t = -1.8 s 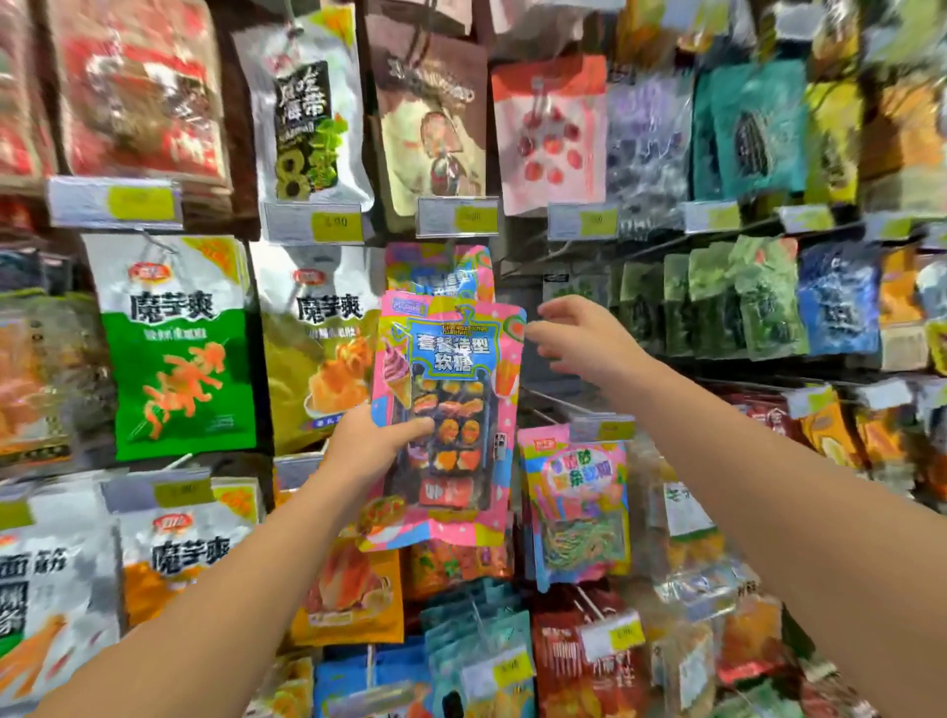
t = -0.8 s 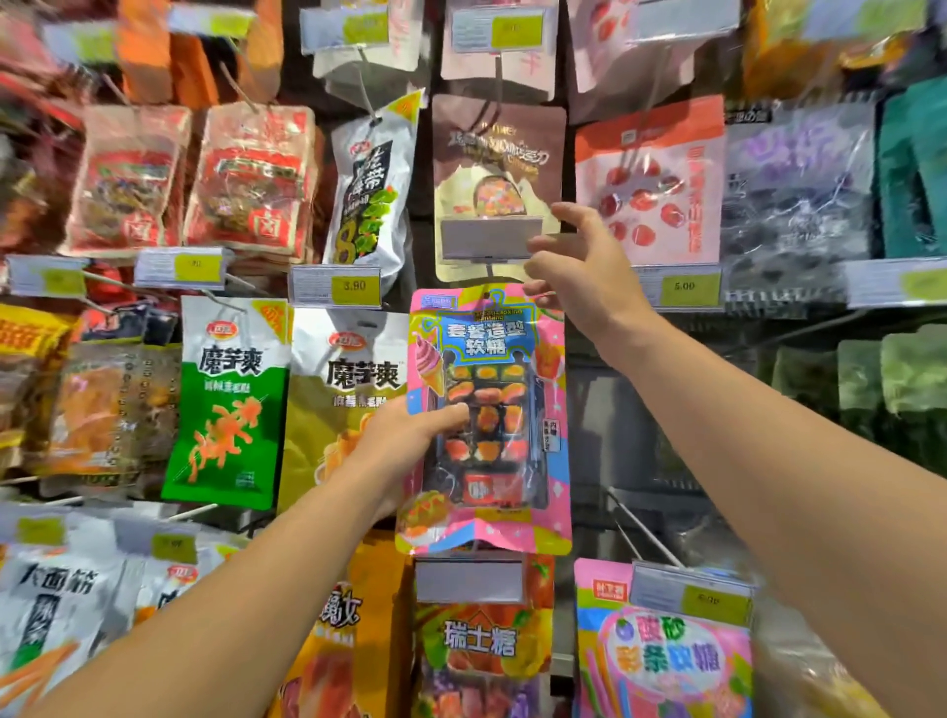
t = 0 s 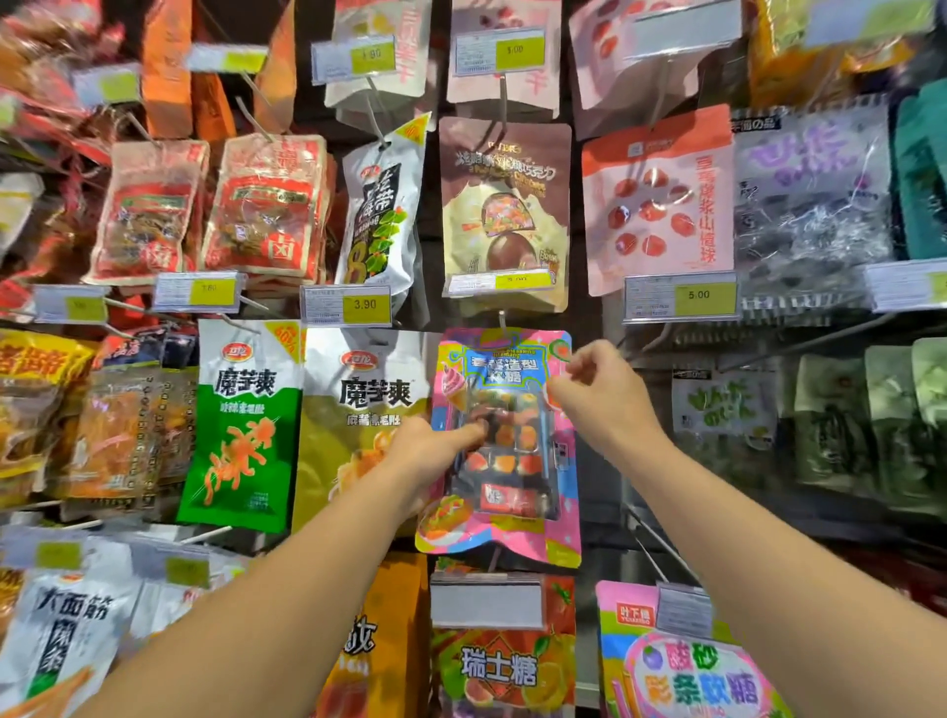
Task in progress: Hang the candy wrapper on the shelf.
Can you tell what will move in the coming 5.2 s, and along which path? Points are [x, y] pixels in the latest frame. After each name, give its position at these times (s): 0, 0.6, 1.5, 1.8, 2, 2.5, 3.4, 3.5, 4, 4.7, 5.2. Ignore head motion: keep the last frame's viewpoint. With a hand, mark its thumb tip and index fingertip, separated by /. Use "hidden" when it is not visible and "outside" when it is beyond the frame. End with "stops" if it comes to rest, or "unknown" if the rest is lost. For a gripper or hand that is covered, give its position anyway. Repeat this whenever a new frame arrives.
pink sushi gummy pack: [502, 444] [512, 436] [431, 465] [431, 465] [431, 465] hidden hidden hidden hidden hidden hidden
left hand: [487, 427]/[472, 434] [486, 449]/[458, 440] [357, 556]/[363, 506] outside outside unknown
right hand: [550, 381]/[565, 375] [538, 447]/[573, 434] [416, 577]/[458, 528] outside outside unknown

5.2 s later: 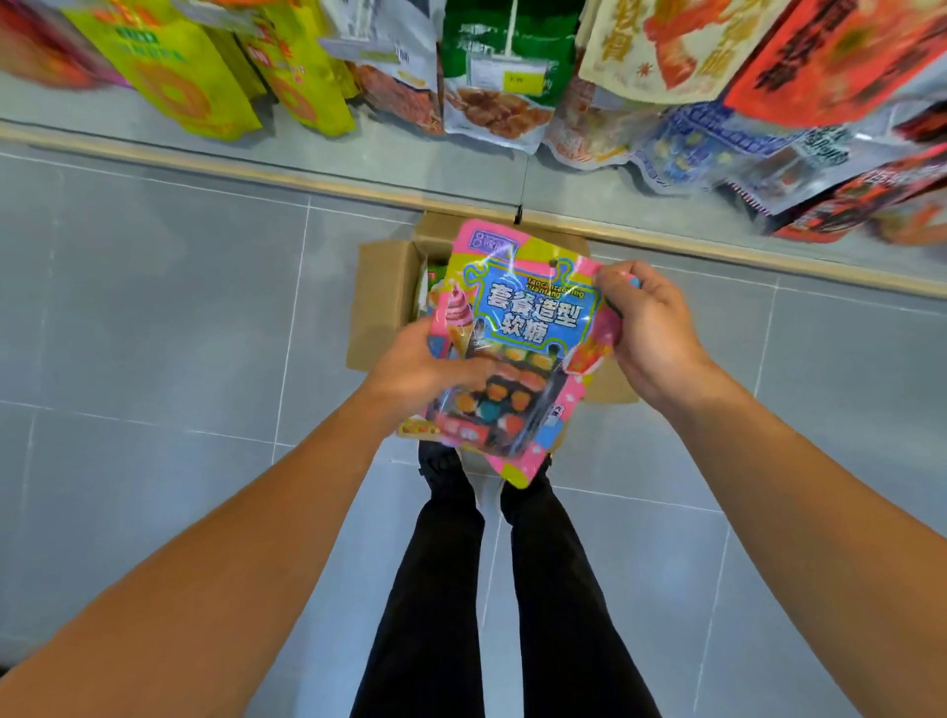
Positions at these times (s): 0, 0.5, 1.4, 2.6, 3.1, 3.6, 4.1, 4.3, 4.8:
pink sushi gummy pack: [511, 352] [523, 414] hidden hidden hidden hidden hidden hidden hidden
left hand: [486, 378]/[487, 345] [495, 425]/[504, 386] unknown
right hand: [591, 275]/[598, 285] [584, 365]/[565, 353] unknown

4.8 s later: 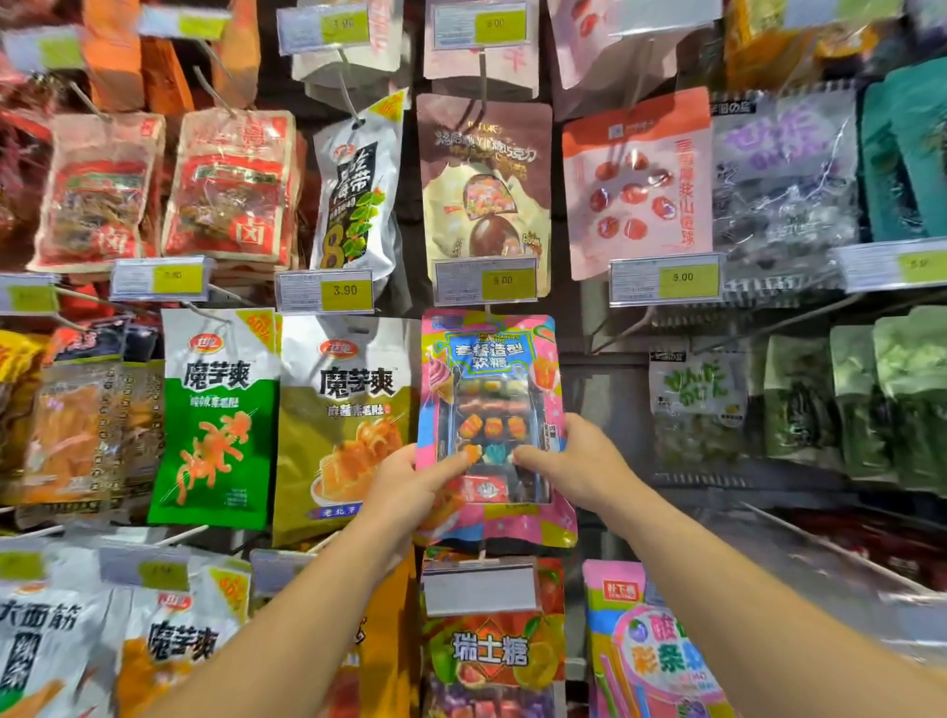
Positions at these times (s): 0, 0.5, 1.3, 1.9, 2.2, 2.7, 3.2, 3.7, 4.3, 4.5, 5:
pink sushi gummy pack: [493, 426] [497, 423] [431, 411] stops
left hand: [471, 459]/[457, 471] [458, 475]/[433, 436] [314, 427]/[315, 423] [305, 441]/[303, 447] [242, 473]/[234, 463] outside unknown
right hand: [515, 451]/[534, 437] [511, 452]/[546, 441] [399, 455]/[426, 429] [407, 463]/[440, 452] [359, 539]/[403, 514] outside unknown

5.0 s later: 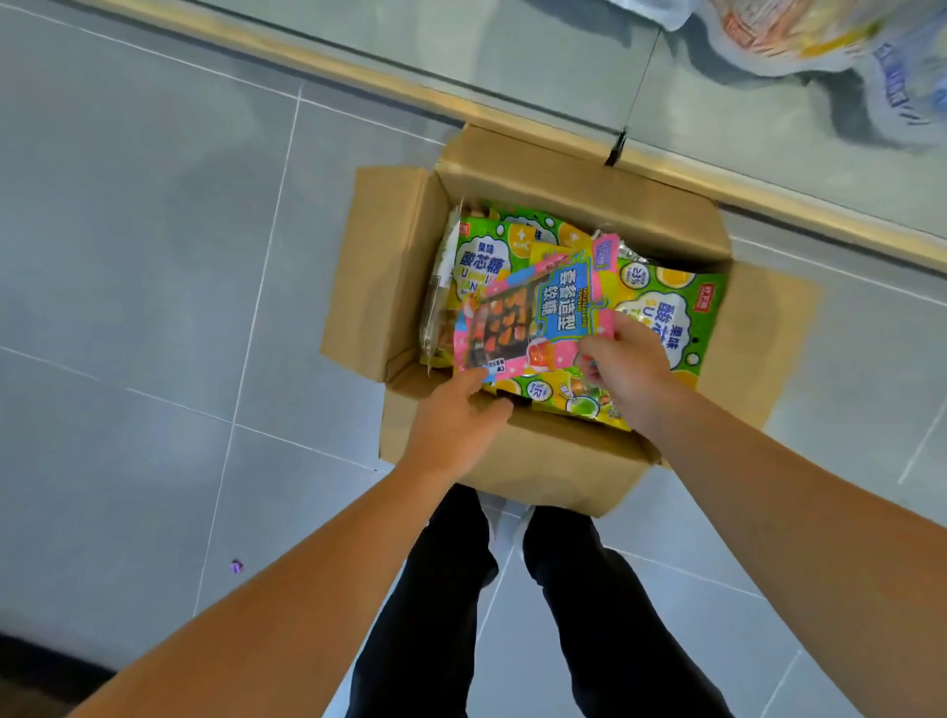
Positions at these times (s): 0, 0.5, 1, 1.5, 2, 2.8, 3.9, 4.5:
pink sushi gummy pack: [536, 315] [679, 513] hidden hidden hidden hidden hidden hidden
left hand: [505, 402]/[499, 373] [577, 549]/[556, 421] unknown
right hand: [586, 360]/[580, 354] [798, 484]/[764, 506] unknown

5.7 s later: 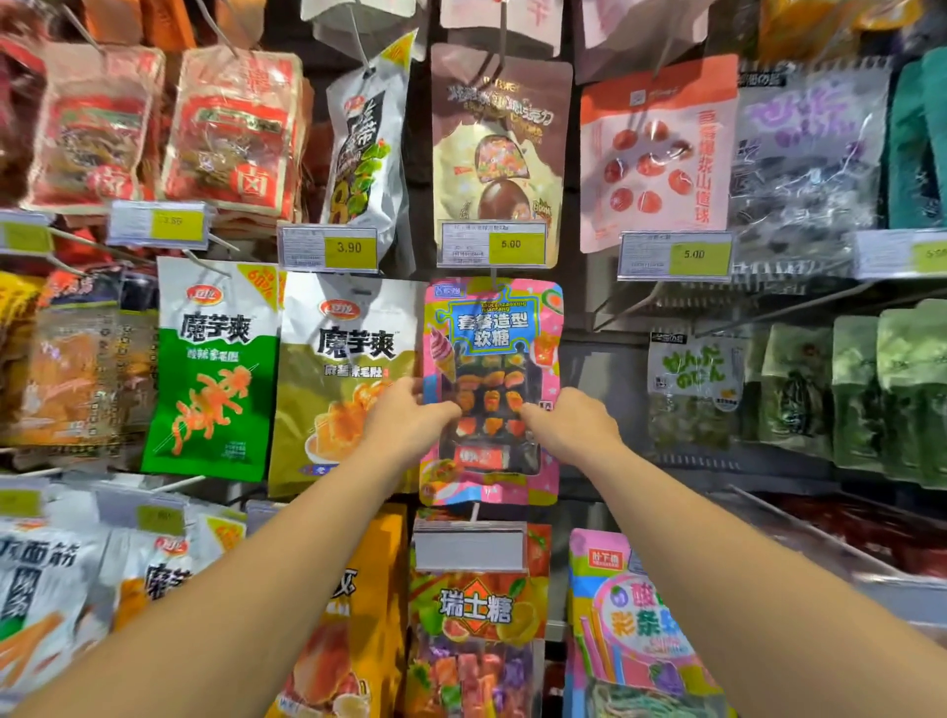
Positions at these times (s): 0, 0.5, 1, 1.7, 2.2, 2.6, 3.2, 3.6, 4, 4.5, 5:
left hand: [463, 410]/[449, 395] [446, 440]/[418, 401] [340, 631]/[346, 548] unknown
right hand: [519, 402]/[542, 418] [499, 423]/[549, 402] [398, 672]/[462, 591] unknown

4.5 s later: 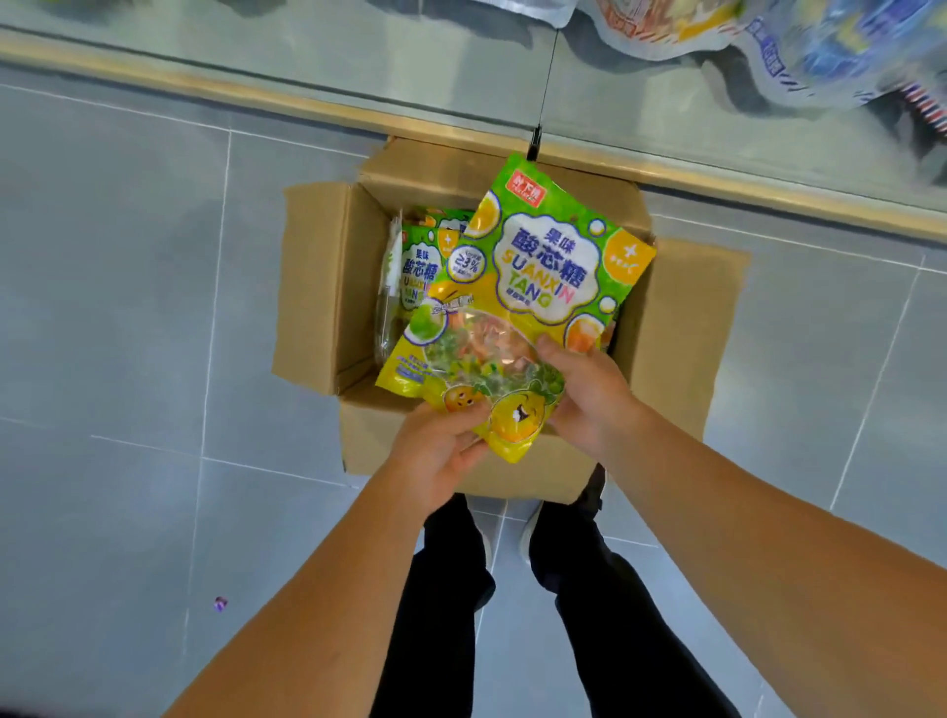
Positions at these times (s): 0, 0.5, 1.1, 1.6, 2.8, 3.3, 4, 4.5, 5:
green and yellow sour candy bag: [515, 308] [600, 314] hidden hidden hidden hidden hidden hidden hidden
left hand: [495, 410]/[492, 386] [511, 353]/[529, 332] unknown
right hand: [531, 339]/[522, 329] [677, 422]/[665, 363] unknown

